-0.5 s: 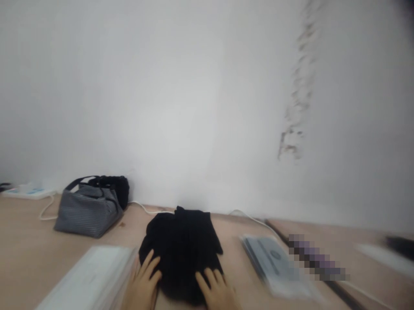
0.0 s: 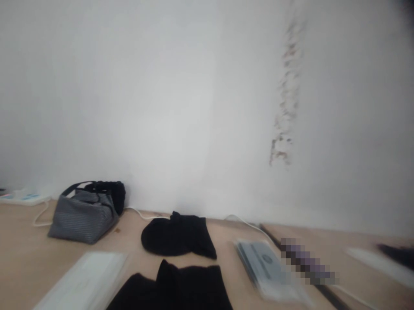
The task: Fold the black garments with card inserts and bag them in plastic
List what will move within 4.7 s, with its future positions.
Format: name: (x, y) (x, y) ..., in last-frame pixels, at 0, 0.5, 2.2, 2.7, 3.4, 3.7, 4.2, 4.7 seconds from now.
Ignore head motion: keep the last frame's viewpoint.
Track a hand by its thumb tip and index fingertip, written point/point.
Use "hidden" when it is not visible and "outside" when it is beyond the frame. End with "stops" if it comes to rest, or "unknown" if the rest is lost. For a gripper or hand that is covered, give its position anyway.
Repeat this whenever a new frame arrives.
black garment: (182, 283) (188, 295) (184, 300) (179, 289) (173, 287) (176, 287) (171, 287) (188, 292)

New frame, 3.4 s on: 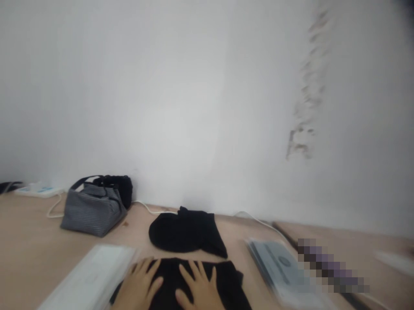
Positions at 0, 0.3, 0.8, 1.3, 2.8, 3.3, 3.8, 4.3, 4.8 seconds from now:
black garment: (181, 284) (184, 283) (180, 284) (198, 291) (176, 280) (185, 284) (184, 291) (189, 299) (188, 304)
left hand: (159, 279)/(159, 264) (128, 286)/(121, 285) (148, 261)/(150, 255) outside/(199, 298) (145, 251)/(151, 250) (167, 295)/(174, 299) outside/(170, 302) (174, 282)/(175, 279) (177, 287)/(172, 288)
right hand: (175, 295)/(178, 267) (157, 298)/(165, 267) (184, 279)/(183, 265) (231, 288)/(233, 270) outside/(153, 294) unknown

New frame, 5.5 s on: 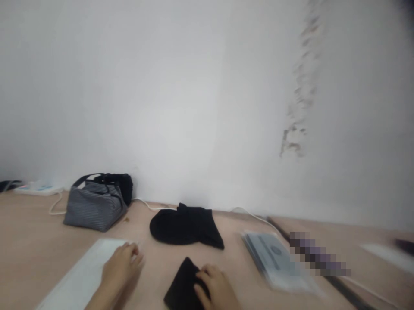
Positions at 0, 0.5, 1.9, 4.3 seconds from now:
black garment: (187, 287) (201, 278) (200, 277) (182, 285)
frosted plastic bag with logo: (87, 274) (97, 268) (170, 264) (185, 264)
left hand: (140, 256)/(139, 259) (106, 265)/(108, 271) (181, 275)/(179, 286) (171, 306)/(181, 283)
right hand: (198, 288)/(194, 278) (208, 304)/(197, 284) (192, 307)/(185, 285) (205, 294)/(198, 276)

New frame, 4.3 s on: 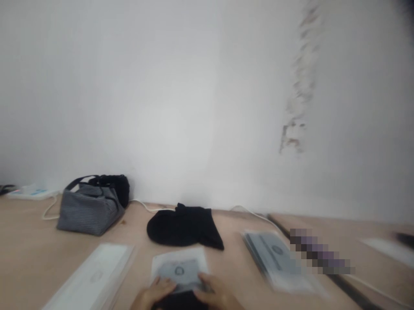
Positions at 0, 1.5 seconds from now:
black garment: (180, 291) (187, 283)
frosted plastic bag with logo: (180, 272) (187, 277)
left hand: outside/(179, 289) (164, 294)/(172, 279)
right hand: (203, 300)/(196, 280) outside/(216, 299)

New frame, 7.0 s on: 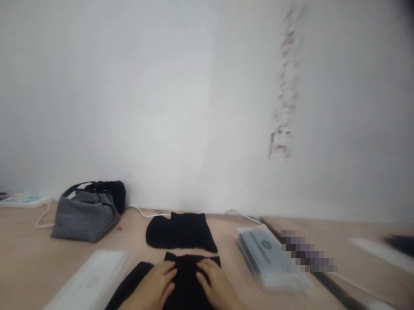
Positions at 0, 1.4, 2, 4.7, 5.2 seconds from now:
black garment: (181, 282) (186, 292) (178, 286) hidden (178, 284)
left hand: (173, 285)/(178, 273) (144, 276)/(144, 283) (158, 274)/(163, 260) (138, 247)/(145, 242) (162, 279)/(170, 275)
right hand: (200, 273)/(197, 266) (241, 282)/(233, 281) (207, 272)/(201, 261) unknown

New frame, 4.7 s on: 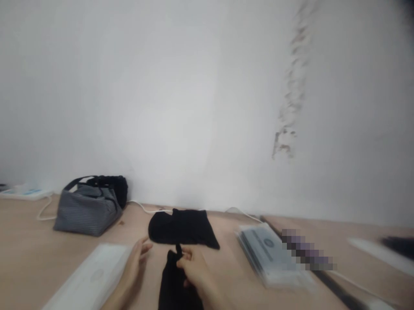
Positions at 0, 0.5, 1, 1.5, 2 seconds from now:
black garment: hidden (182, 279) (178, 277) (188, 285) (186, 286)
left hand: (142, 242)/(149, 237) (167, 273)/(174, 270) (171, 301)/(177, 281) (175, 274)/(177, 262) (173, 267)/(165, 263)

